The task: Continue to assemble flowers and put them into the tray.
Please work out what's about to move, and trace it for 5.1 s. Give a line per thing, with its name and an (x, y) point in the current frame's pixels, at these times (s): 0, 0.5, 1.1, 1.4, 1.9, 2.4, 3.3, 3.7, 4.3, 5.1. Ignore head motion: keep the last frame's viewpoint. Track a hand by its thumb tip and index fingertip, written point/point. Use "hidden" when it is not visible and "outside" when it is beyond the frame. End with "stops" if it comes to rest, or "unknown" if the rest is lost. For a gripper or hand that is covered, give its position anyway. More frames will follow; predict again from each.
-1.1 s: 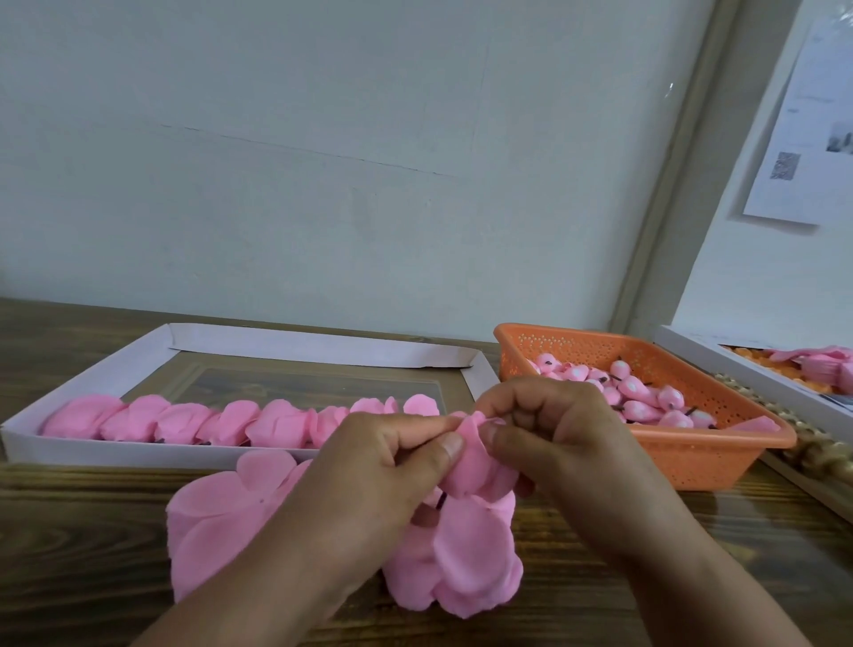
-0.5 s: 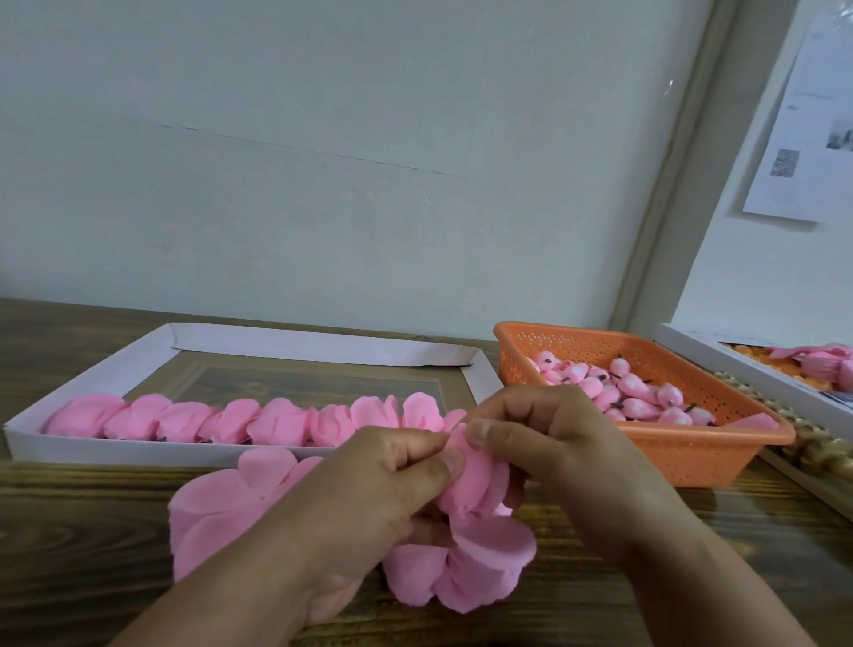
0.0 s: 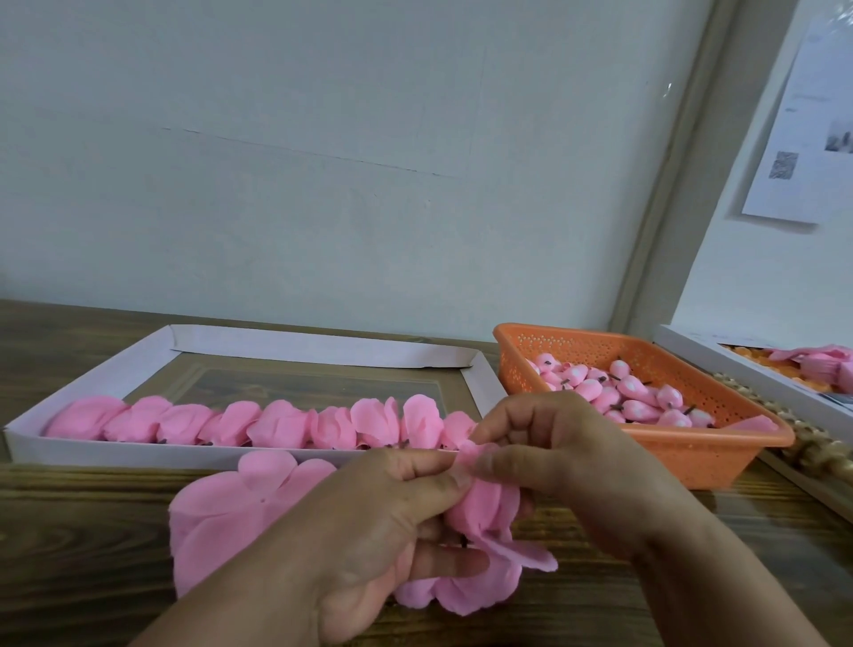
pink artificial rose: (484, 499) (485, 487) (458, 453) (457, 456) (473, 454) (458, 425) (459, 427) (438, 419) (450, 409) (433, 419)
left hand: (482, 471)/(512, 478) (483, 475)/(511, 481) (458, 450)/(492, 461) (463, 448)/(491, 459) (469, 425)/(505, 452) (454, 426)/(489, 433) (458, 423)/(494, 412) (445, 419)/(476, 399) (468, 404)/(494, 420) (476, 390)/(499, 378)
right hand: (467, 473)/(462, 467) (495, 427)/(477, 460) (466, 493)/(455, 490) (456, 480)/(457, 479) (469, 453)/(474, 450) (510, 444)/(489, 422) (478, 417)/(478, 434) (444, 422)/(456, 421) (454, 417)/(460, 421) (447, 419)/(427, 406)

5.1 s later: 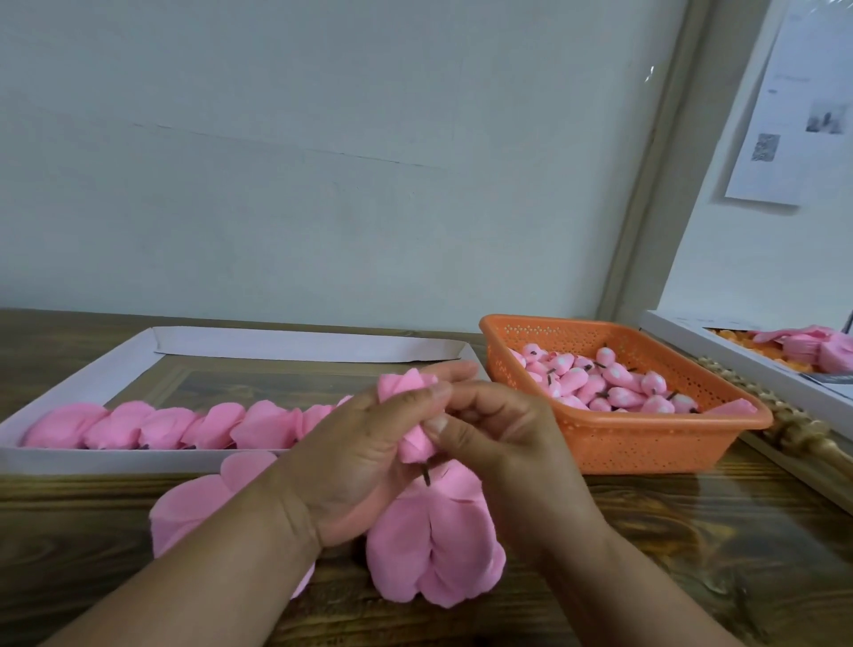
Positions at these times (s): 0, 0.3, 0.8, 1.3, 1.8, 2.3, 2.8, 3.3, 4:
pink artificial rose: (411, 416) (397, 403) (380, 424) (443, 390) hidden hidden hidden hidden hidden
left hand: (453, 386)/(478, 372) (418, 353)/(446, 380) (391, 356)/(404, 419) (439, 311)/(450, 368) (498, 347)/(480, 383) (484, 419)/(487, 402) (484, 428)/(481, 413) (486, 429)/(485, 401) (494, 422)/(491, 418)
right hand: (424, 416)/(404, 404) (399, 439)/(408, 426) (363, 462)/(370, 451) (587, 343)/(594, 337) (610, 342)/(619, 333) (607, 343)/(615, 339) (606, 344)/(614, 342) (615, 340)/(620, 341) (669, 360)/(666, 361)

